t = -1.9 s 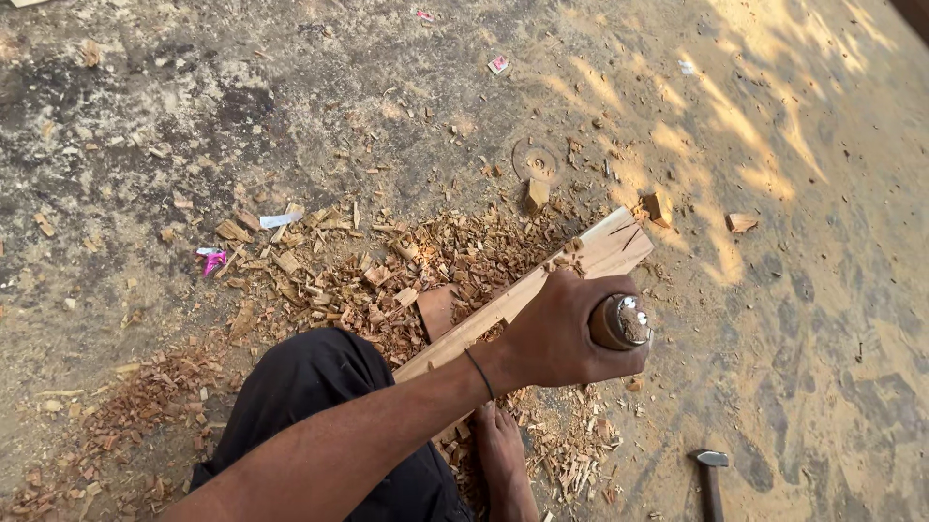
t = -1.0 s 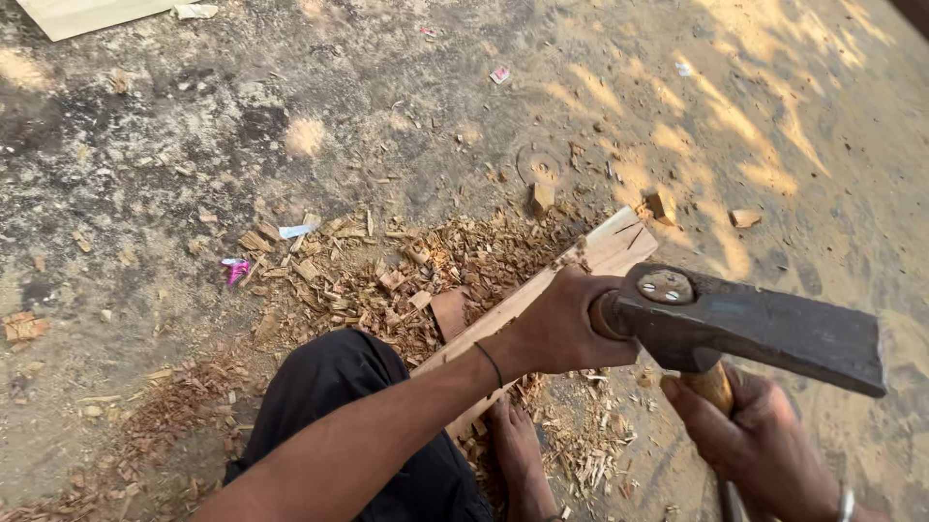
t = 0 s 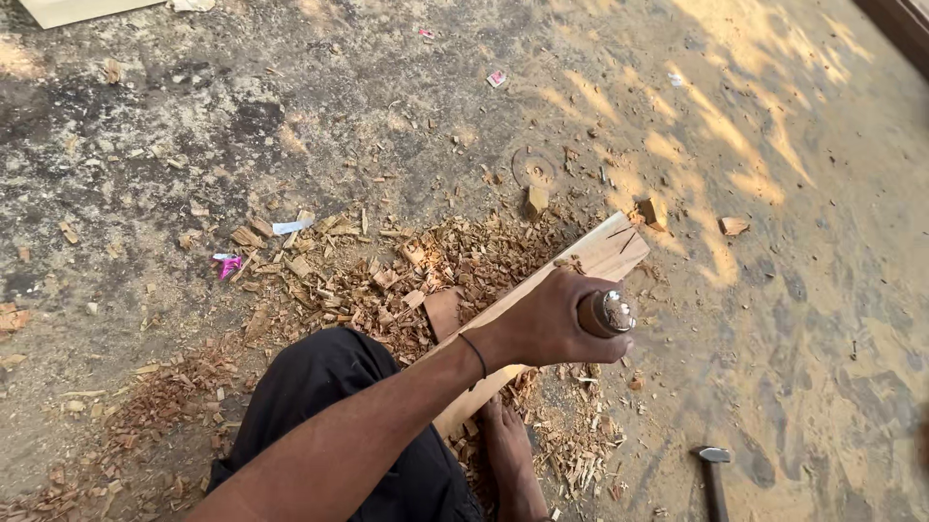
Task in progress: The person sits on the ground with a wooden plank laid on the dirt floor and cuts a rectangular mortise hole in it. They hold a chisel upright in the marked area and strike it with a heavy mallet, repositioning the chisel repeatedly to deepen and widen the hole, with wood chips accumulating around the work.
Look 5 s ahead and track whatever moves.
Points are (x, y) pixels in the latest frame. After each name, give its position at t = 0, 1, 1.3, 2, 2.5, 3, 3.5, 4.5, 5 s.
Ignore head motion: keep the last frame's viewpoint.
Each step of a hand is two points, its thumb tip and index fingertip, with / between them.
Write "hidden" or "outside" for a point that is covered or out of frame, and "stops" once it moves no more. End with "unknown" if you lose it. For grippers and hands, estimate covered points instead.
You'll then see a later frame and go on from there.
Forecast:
wooden-handled chisel: (601, 313) (596, 319) (585, 314) (612, 300) (626, 261) (626, 235) (608, 319) (598, 257) (621, 276)
heavy adze-shaped iron mallet with wooden handle: hidden (898, 275) (675, 323) (709, 458) (735, 451) (746, 472) (721, 455) (732, 452) (733, 453)
left hand: (624, 352)/(607, 333) (616, 355)/(600, 336) (610, 347)/(611, 319) (632, 325)/(616, 312) (648, 293)/(629, 293) (653, 251)/(642, 258) (649, 337)/(628, 323) (639, 286)/(614, 280) (660, 306)/(641, 295)
right hand: (493, 395)/(488, 401) (510, 413)/(523, 425) (663, 378)/(678, 392) (635, 417)/(629, 436) (659, 405)/(655, 427) (667, 416)/(659, 442) (650, 405)/(645, 426) (662, 405)/(653, 421) (663, 407)/(655, 424)

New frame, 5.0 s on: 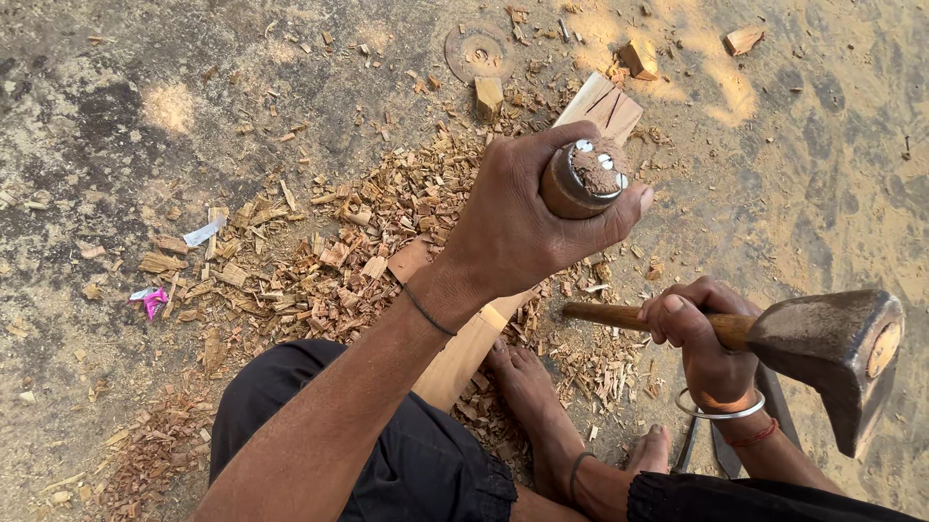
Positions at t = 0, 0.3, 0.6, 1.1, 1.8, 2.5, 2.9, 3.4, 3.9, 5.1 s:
wooden-handled chisel: (582, 178) (576, 172) (577, 170) (616, 193) (580, 192) (578, 205) (577, 216) (574, 215) (568, 207) (594, 185)
heavy adze-shaped iron mallet with wooden handle: (766, 335) (767, 333) (765, 333) (894, 283) (902, 170) (907, 80) (738, 186) (848, 128) outside (767, 324)
left hand: (641, 205)/(614, 194) (639, 207)/(613, 198) (639, 197)/(607, 194) (660, 222)/(635, 197) (630, 229)/(590, 216) (621, 237)/(587, 227) (616, 250)/(586, 239) (612, 257)/(572, 251) (608, 243)/(572, 236) (633, 215)/(590, 221)
right hand: (676, 302)/(670, 323) (678, 308)/(670, 326) (678, 310)/(670, 327) (763, 279)/(753, 298) (502, 334)/(492, 324) (511, 322)/(500, 306) (604, 288)/(578, 288) (507, 333)/(502, 324) (543, 324)/(541, 310) (676, 310)/(681, 332)

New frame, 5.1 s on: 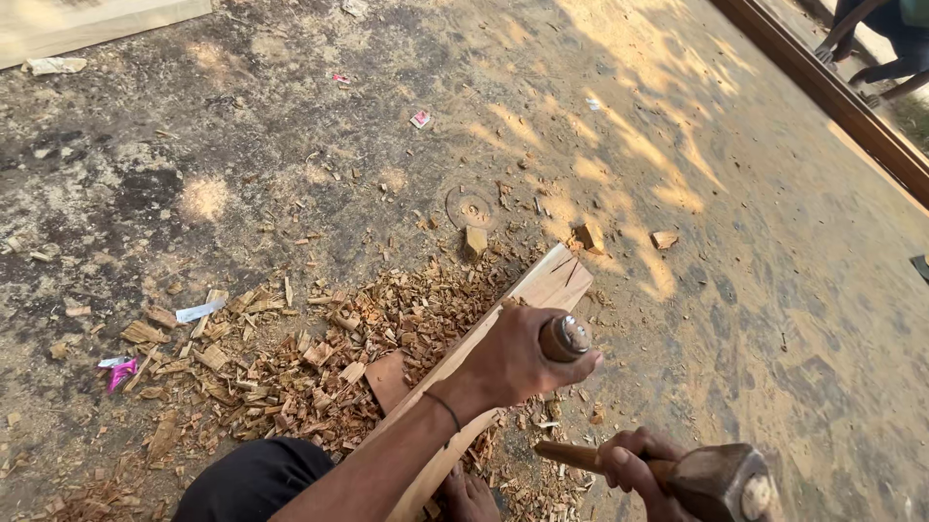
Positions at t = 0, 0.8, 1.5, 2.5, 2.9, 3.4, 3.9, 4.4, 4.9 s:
wooden-handled chisel: (563, 338) (491, 280) (525, 316) (568, 329) (557, 341) (554, 339) (546, 358) (536, 354) (532, 359)
heavy adze-shaped iron mallet with wooden handle: (692, 481) (704, 481) (690, 487) (735, 448) (627, 324) (772, 331) (711, 335) (629, 340) (769, 396)
left hand: (592, 367)/(557, 366) (543, 298)/(519, 316) (572, 344)/(543, 344) (608, 361)/(578, 360) (596, 373)/(575, 364) (589, 372)/(561, 366) (585, 386)/(550, 381) (575, 388)/(559, 370) (569, 396)/(548, 371)
right hand: (619, 459)/(623, 481) (635, 450)/(641, 476) (619, 460)/(630, 484) (501, 461)/(493, 448) (450, 483)/(443, 464) (451, 474)/(445, 464) (450, 478)/(446, 456) (627, 403)/(647, 421) (467, 466)/(475, 441)

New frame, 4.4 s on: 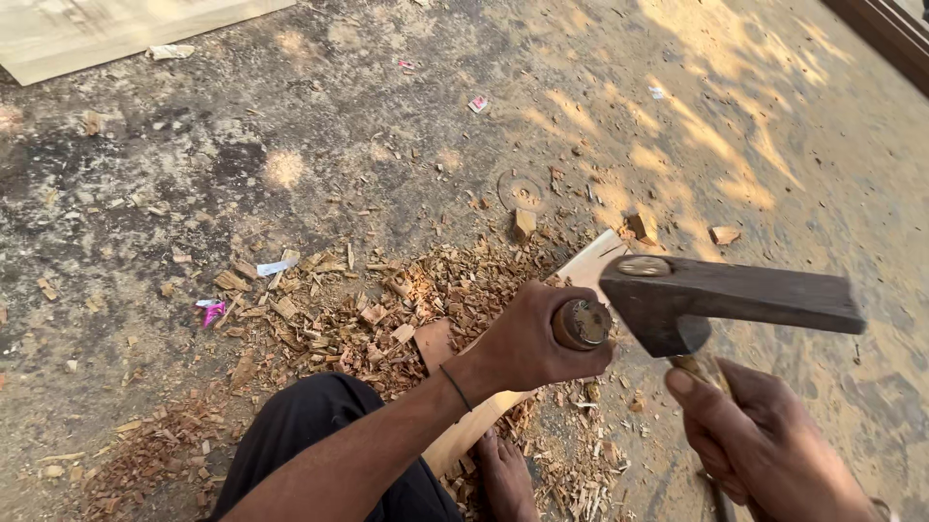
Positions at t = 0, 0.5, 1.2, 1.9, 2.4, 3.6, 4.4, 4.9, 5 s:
wooden-handled chisel: (579, 323) (575, 327) (572, 326) (571, 323) (572, 327) (605, 305) (545, 239) (535, 255) (554, 274)
heavy adze-shaped iron mallet with wooden handle: (676, 323) (831, 398) (841, 353) (851, 252) hidden (738, 452) (747, 459) stops
left hand: (615, 357)/(600, 341) (609, 364)/(590, 341) (606, 357)/(577, 345) (607, 362)/(572, 353) (603, 362)/(569, 356) (634, 354)/(612, 344) (604, 265)/(591, 275) (581, 278)/(558, 296) (601, 300)/(571, 313)
right hand: (670, 384)/(690, 405) (505, 437)/(514, 415) (505, 440)/(509, 404) (485, 446)/(492, 420) (535, 432)/(540, 418) (669, 430)/(671, 450) (678, 422)/(682, 439) stops

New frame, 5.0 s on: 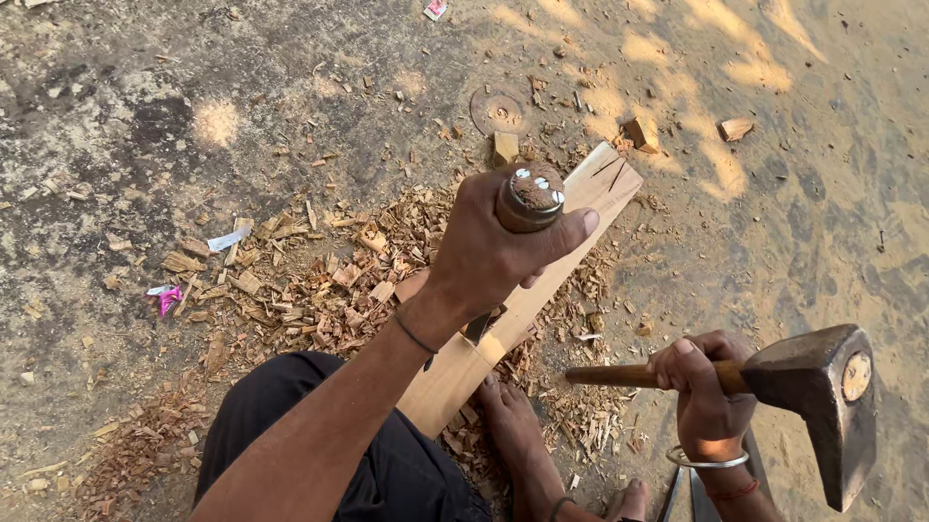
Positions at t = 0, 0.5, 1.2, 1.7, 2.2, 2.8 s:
wooden-handled chisel: (527, 202) (555, 232) (549, 229) (616, 298) (609, 276) (600, 266)
heavy adze-shaped iron mallet with wooden handle: (761, 376) (753, 380) (760, 382) (760, 384) (818, 332) (757, 227)
left hand: (585, 226)/(553, 245) (613, 265)/(586, 267) (610, 263)/(578, 266) (665, 336)/(630, 319) (654, 309)/(623, 294) (641, 306)/(612, 290)
right hand: (688, 346)/(687, 364) (681, 349)/(680, 366) (688, 351)/(687, 370) (685, 361)/(682, 377) (714, 333)/(690, 342) (533, 351)/(516, 348)

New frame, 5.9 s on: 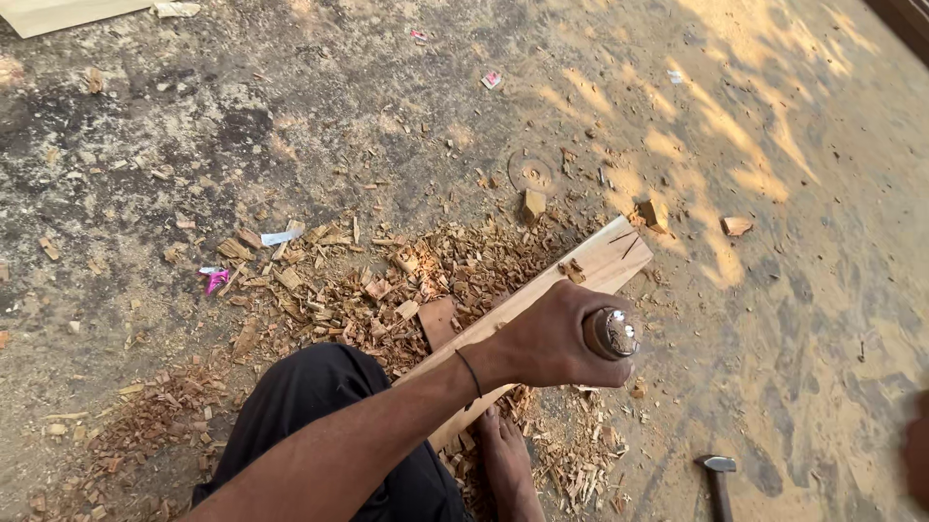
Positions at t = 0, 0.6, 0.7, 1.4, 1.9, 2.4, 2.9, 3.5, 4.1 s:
wooden-handled chisel: (607, 332) (605, 328) (606, 328) (600, 325) (593, 331) (600, 335) (652, 333) (546, 236) (577, 260)
heavy adze-shaped iron mallet with wooden handle: hidden (702, 344) (866, 312) (750, 348) (881, 376) (789, 433) (750, 472) (737, 466) (750, 469)
left hand: (626, 372)/(608, 353) (625, 369)/(614, 351) (626, 372)/(610, 355) (626, 364)/(605, 346) (623, 363)/(615, 341) (630, 355)/(602, 342) (651, 348)/(643, 329) (597, 246)/(583, 241) (615, 297)/(602, 276)
right hand: (502, 408)/(501, 410) (638, 397)/(645, 411) (529, 406)/(525, 409) (624, 396)/(621, 412) (541, 405)/(541, 409) (702, 418)/(696, 435) (681, 428)/(676, 451) (678, 416)/(671, 443) (688, 417)/(680, 443)

